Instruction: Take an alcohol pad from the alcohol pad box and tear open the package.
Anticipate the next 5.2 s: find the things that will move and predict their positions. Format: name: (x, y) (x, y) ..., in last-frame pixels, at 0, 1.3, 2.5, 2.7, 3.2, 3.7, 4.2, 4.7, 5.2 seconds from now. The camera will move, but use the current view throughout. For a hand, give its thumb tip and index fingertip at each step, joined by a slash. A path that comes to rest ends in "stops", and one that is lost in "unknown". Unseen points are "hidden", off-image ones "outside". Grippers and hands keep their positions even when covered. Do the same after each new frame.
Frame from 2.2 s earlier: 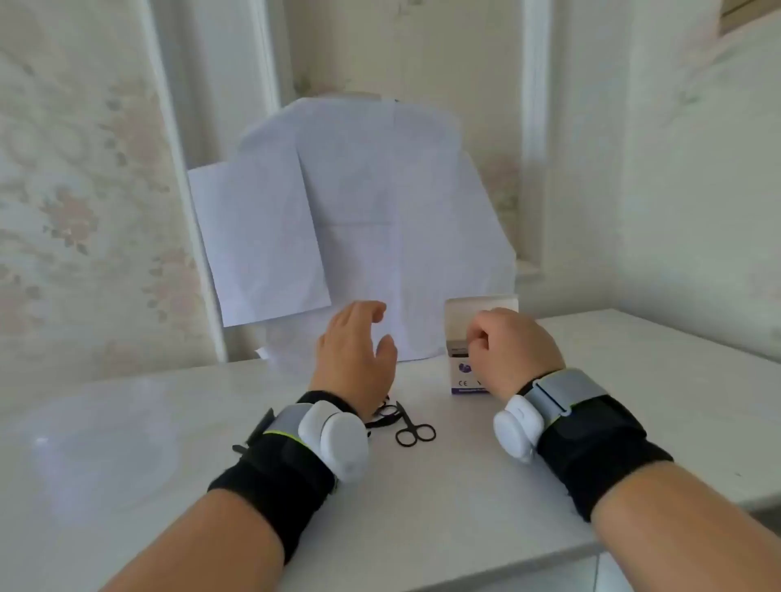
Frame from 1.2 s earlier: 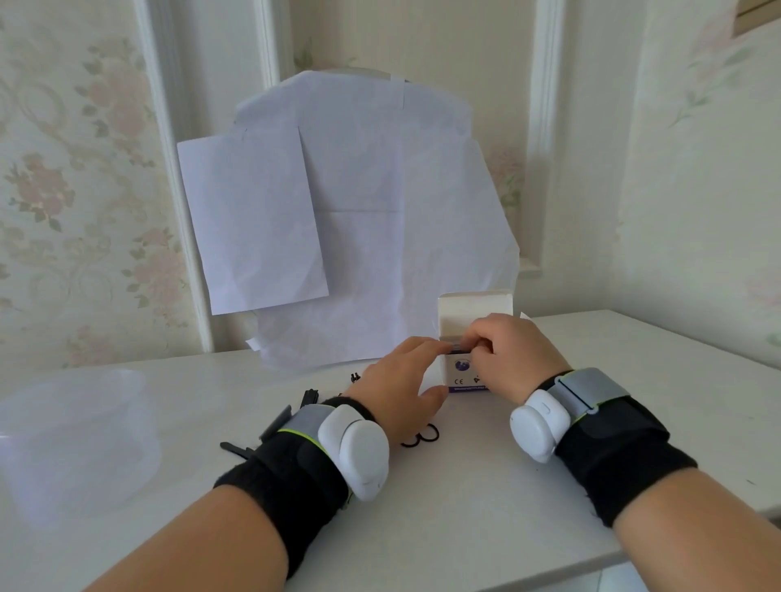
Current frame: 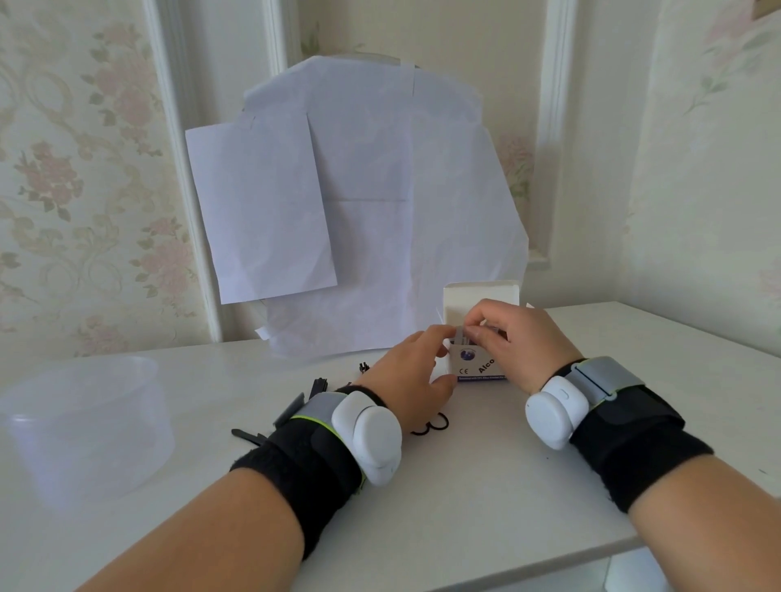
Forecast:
white and blue alcohol pad packet: (461, 336) (443, 315) (444, 345) (437, 349) (435, 366) (409, 353) (418, 359) (413, 364) (413, 344)
left hand: (455, 371)/(457, 325) (421, 313)/(435, 321) (428, 325)/(436, 333) (434, 331)/(439, 335) (433, 343)/(435, 357) (400, 333)/(415, 341) (405, 336)/(422, 346) (401, 335)/(415, 347) (404, 324)/(412, 334)
right hand: (468, 326)/(469, 336) (469, 316)/(466, 333) (458, 326)/(459, 338) (455, 331)/(454, 338) (443, 344)/(441, 354) (419, 331)/(422, 345) (428, 334)/(433, 350) (421, 339)/(426, 350) (426, 322)/(425, 339)

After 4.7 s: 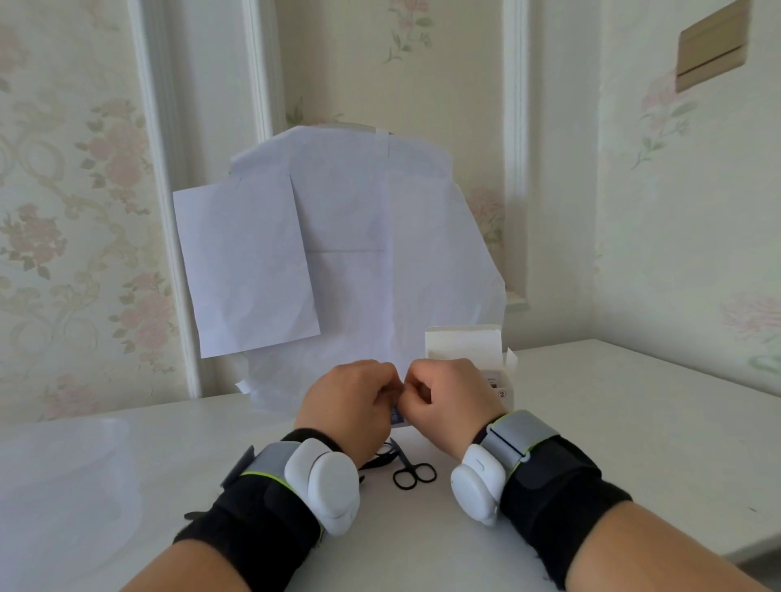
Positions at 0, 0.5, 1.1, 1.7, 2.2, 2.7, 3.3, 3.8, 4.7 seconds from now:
white and blue alcohol pad packet: (398, 413) (398, 392) (408, 397) (389, 391) (398, 388) (397, 398) (388, 386) (399, 389) (385, 387)
left hand: (385, 383)/(399, 394) (388, 371)/(396, 381) (396, 384)/(404, 395) (395, 390)/(390, 409) (400, 382)/(398, 394) (396, 396)/(393, 403) (404, 385)/(390, 399) (412, 388)/(399, 404) (402, 390)/(392, 403)
right hand: (404, 386)/(410, 398) (409, 368)/(409, 386) (417, 374)/(416, 388) (403, 381)/(403, 393) (415, 375)/(413, 392) (407, 382)/(408, 400) (401, 368)/(406, 385) (417, 380)/(418, 397) (410, 383)/(404, 393)

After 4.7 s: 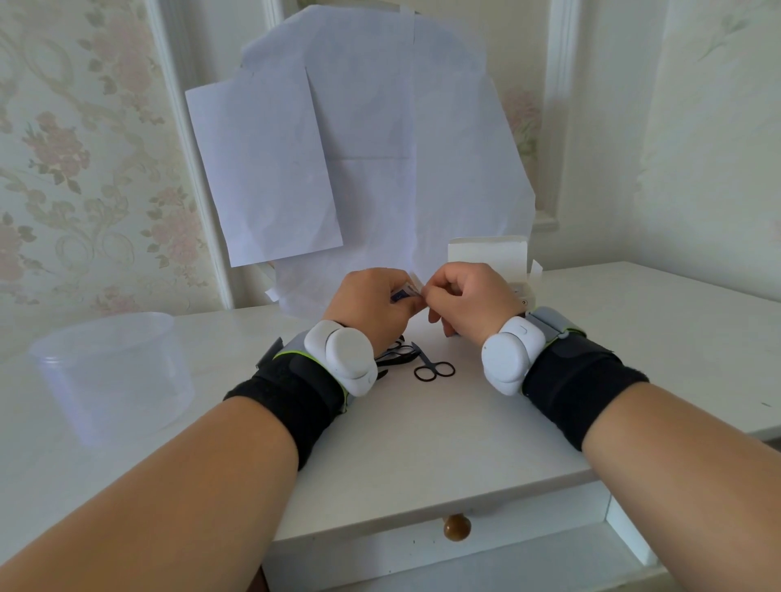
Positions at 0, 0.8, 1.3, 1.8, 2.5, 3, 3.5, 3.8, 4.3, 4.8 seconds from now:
white and blue alcohol pad packet: (406, 293) (422, 296) (407, 293) (418, 297) (410, 291) (416, 274) (420, 284) (418, 271) (383, 266) (378, 274)
thin white wrapper strip: hidden hidden hidden hidden hidden (431, 256) (433, 261) (434, 264) (425, 279) (418, 337)
left hand: (423, 296)/(413, 307) (439, 297)/(423, 308) (421, 294)/(409, 303) (426, 300)/(429, 304) (421, 291)/(420, 296) (433, 270)/(415, 280) (432, 284)/(432, 285) (427, 273)/(430, 278) (395, 260)/(397, 268) (395, 270)/(389, 289)
right hand: (431, 290)/(425, 299) (444, 295)/(458, 304) (431, 290)/(422, 307) (435, 295)/(433, 312) (420, 281)/(425, 303) (439, 276)/(435, 290) (442, 284)/(444, 296) (448, 279)/(444, 284) (440, 289)/(445, 302) (443, 283)/(448, 300)

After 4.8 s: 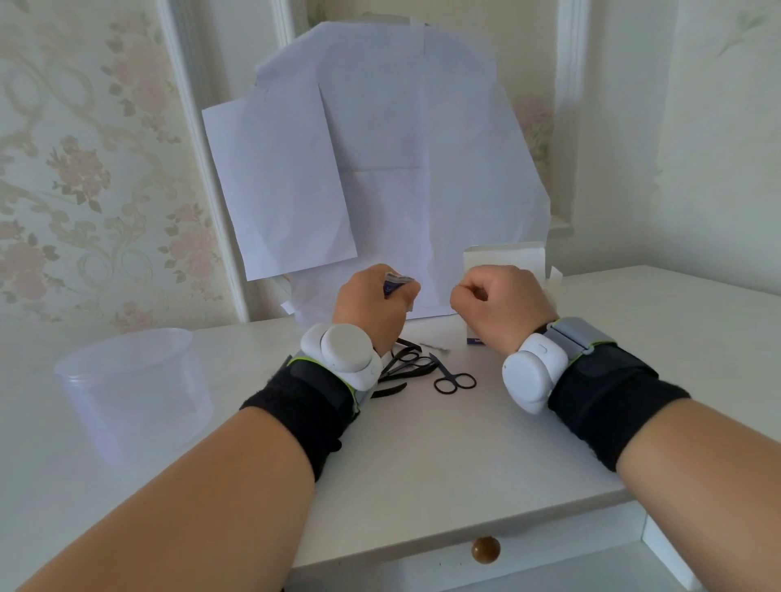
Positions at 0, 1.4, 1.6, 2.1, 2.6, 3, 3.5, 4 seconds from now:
white and blue alcohol pad packet: (394, 284) (426, 292) (426, 288) (420, 295) (423, 297) (427, 304) (428, 290) (420, 278)
left hand: (411, 279)/(406, 299) (427, 283)/(416, 299) (433, 280)/(440, 280) (433, 288)/(428, 298) (433, 284)/(436, 298) (424, 276)/(442, 292) (424, 276)/(434, 293) (418, 279)/(433, 286)
right hand: (461, 292)/(466, 309) (441, 289)/(443, 288) (443, 288)/(449, 291) (432, 300)/(439, 299) (434, 296)/(441, 295) (433, 297)/(444, 304) (433, 295)/(441, 296) (434, 288)/(433, 276)

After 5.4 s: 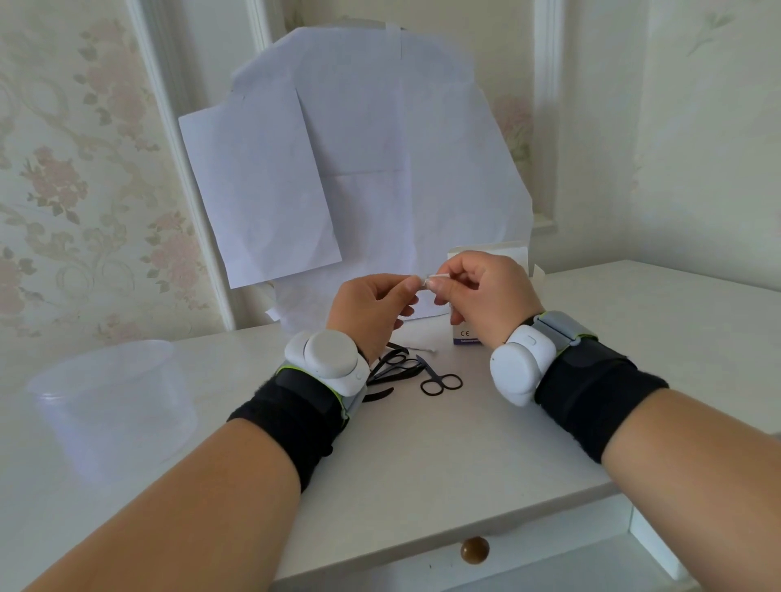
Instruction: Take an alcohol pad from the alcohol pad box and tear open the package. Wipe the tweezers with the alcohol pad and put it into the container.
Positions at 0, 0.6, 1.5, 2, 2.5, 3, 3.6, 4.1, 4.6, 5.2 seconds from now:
white and blue alcohol pad packet: (411, 290) (431, 348) (431, 348) (431, 348) (431, 348) (431, 348) (431, 348) hidden hidden hidden
white alcohol pad: (436, 277) (431, 276) (426, 289) (430, 296) (425, 321) (418, 328) (413, 323) (372, 304) (354, 315) (350, 335)
left hand: (412, 274)/(420, 283) (421, 281)/(427, 275) (414, 276)/(420, 276) (406, 277)/(413, 268) (326, 295)/(347, 288) (328, 322)/(344, 314) (347, 362)/(341, 364) (350, 362)/(342, 366) (303, 332)/(314, 337) (265, 357)/(283, 356)
right hand: (434, 274)/(439, 283) (454, 267)/(438, 283) (425, 277)/(428, 278) (433, 285)/(436, 294) (427, 305)/(428, 307) (422, 318)/(423, 319) (417, 320)/(419, 322) (373, 294)/(374, 298) (354, 306)/(359, 308) (353, 323)/(356, 328)

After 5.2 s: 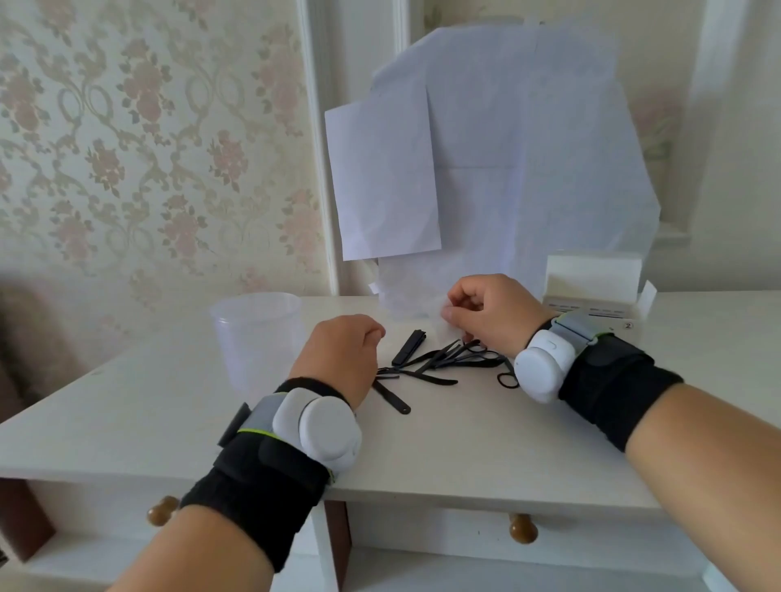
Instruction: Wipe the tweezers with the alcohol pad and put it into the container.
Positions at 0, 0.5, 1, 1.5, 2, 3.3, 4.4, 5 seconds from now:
black nail clipper: (409, 348) (409, 348) (417, 345) (416, 344) (415, 315) (414, 301) (398, 295) (391, 292)
left hand: (368, 322)/(381, 325) (380, 344)/(390, 338) (416, 343)/(405, 350) (405, 338)/(405, 342) (402, 310)/(399, 313) (407, 300)/(407, 309) (396, 275)/(403, 267) (382, 277)/(398, 272)
right hand: (445, 308)/(447, 312) (440, 312)/(444, 316) (436, 315)/(439, 319) (443, 302)/(444, 307) (448, 287)/(446, 292) (418, 308)/(422, 314) (414, 319)/(415, 319) (405, 320)/(405, 318)

